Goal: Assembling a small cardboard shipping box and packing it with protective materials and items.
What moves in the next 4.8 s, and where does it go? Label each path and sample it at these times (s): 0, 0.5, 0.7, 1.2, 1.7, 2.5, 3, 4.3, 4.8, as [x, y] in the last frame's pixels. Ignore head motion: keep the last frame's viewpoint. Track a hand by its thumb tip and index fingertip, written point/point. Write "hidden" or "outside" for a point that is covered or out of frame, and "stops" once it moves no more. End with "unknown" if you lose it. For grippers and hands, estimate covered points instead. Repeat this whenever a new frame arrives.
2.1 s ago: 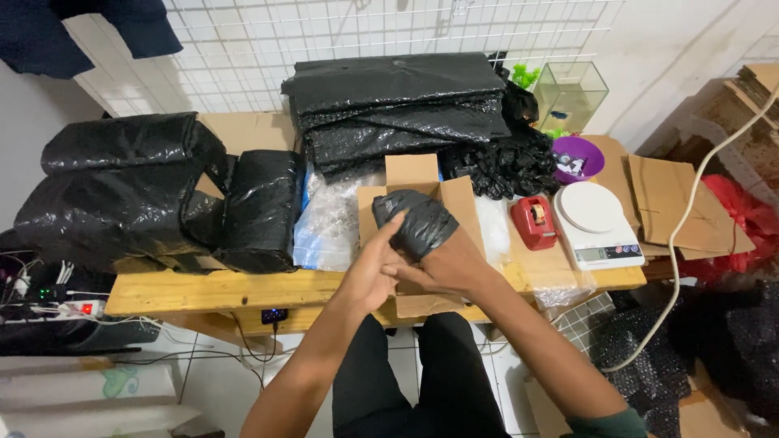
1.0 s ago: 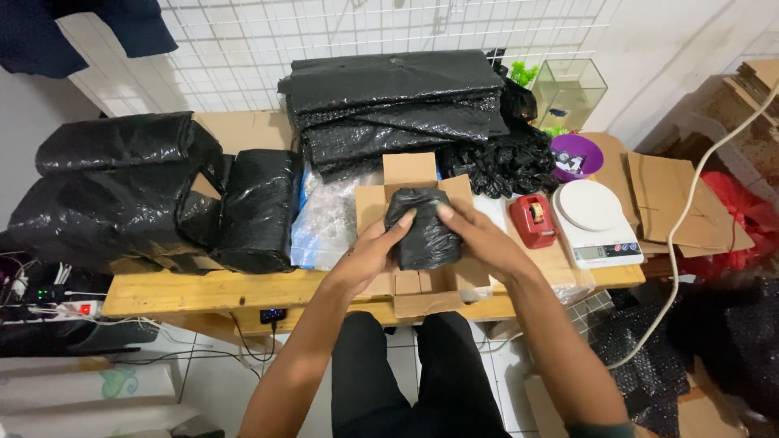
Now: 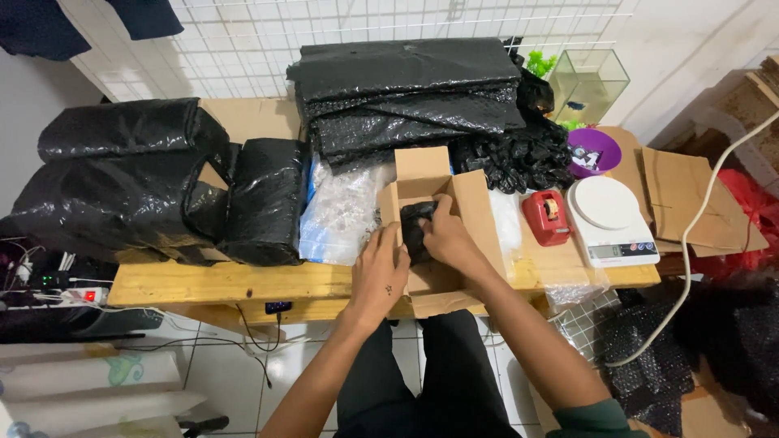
small cardboard box: [432, 237] [433, 239] [433, 239] [437, 238] [434, 237] [439, 241] [448, 240] [446, 232] [445, 232]
small black plastic-wrapped bundle: [420, 231] [417, 239] [415, 240] [428, 234] [436, 237] stops
left hand: [400, 248]/[398, 224] [402, 248]/[403, 233] [402, 248]/[404, 234] [414, 260]/[415, 236] [411, 248]/[396, 224] [404, 227]/[382, 197] [417, 220]/[397, 193] [417, 226]/[406, 197] [417, 227]/[406, 194]
right hand: [424, 220]/[433, 206] [426, 225]/[430, 206] [430, 225]/[428, 214] [424, 264]/[419, 226] [443, 184]/[452, 146] [447, 201]/[439, 192] [503, 167]/[504, 152] [586, 151]/[572, 144] [570, 126]/[574, 125]

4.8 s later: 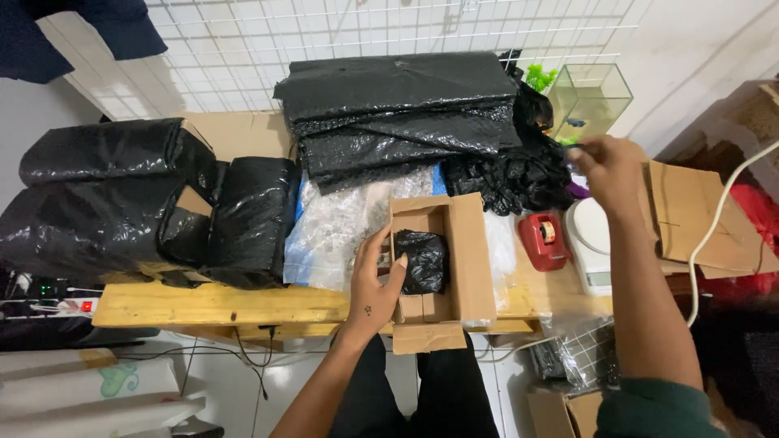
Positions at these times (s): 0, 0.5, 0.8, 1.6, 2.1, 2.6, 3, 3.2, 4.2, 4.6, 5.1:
tiny packet: [570, 151] [410, 264] [411, 259] [413, 270] hidden hidden hidden hidden hidden hidden hidden
left hand: [401, 259]/[390, 223] [394, 259]/[381, 222] [389, 260]/[376, 224] [405, 255]/[391, 223] [431, 237]/[421, 229] [424, 214]/[423, 213] [410, 203]/[414, 204] [408, 196]/[409, 200] [429, 221]/[428, 194] [413, 203]/[428, 189] [406, 230]/[419, 205]
right hand: [567, 149]/[572, 147] [425, 266]/[410, 255] [423, 255]/[409, 249] [435, 231]/[426, 225] [461, 236]/[488, 198] [457, 239]/[478, 202] [455, 245]/[455, 205] [442, 252]/[432, 212] [425, 285]/[446, 244] [424, 266]/[438, 234] [422, 267]/[436, 241]

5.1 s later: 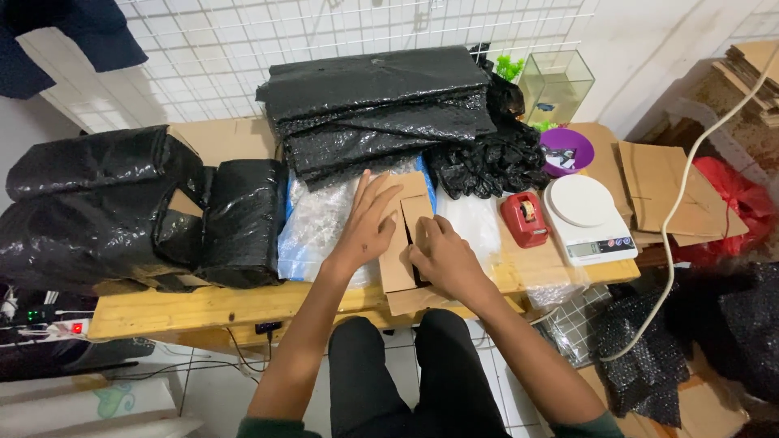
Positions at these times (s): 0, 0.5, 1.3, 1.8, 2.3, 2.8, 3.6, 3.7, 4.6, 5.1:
left hand: [393, 216]/[403, 191] [393, 255]/[401, 254] [431, 287]/[421, 270] [411, 261]/[412, 245] [406, 259]/[409, 250] [440, 287]/[414, 254] [439, 293]/[412, 255] [437, 294]/[412, 256] [357, 230]/[339, 206] [358, 234]/[339, 216]
right hand: [411, 249]/[423, 225] [425, 249]/[422, 227] [446, 258]/[427, 240] [435, 249]/[419, 235] [420, 262]/[415, 249] [421, 205]/[418, 191] [387, 191]/[393, 183] [389, 188]/[396, 181] [453, 215]/[462, 214] [431, 211]/[442, 191]

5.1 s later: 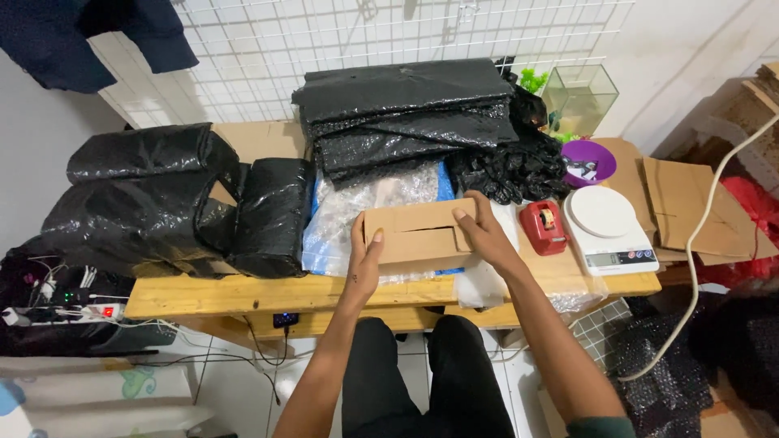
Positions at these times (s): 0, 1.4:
small cardboard box: [419, 234] [436, 233]
left hand: [381, 229]/[363, 213] [414, 223]/[405, 205]
right hand: [452, 210]/[463, 193] [446, 140]/[447, 132]

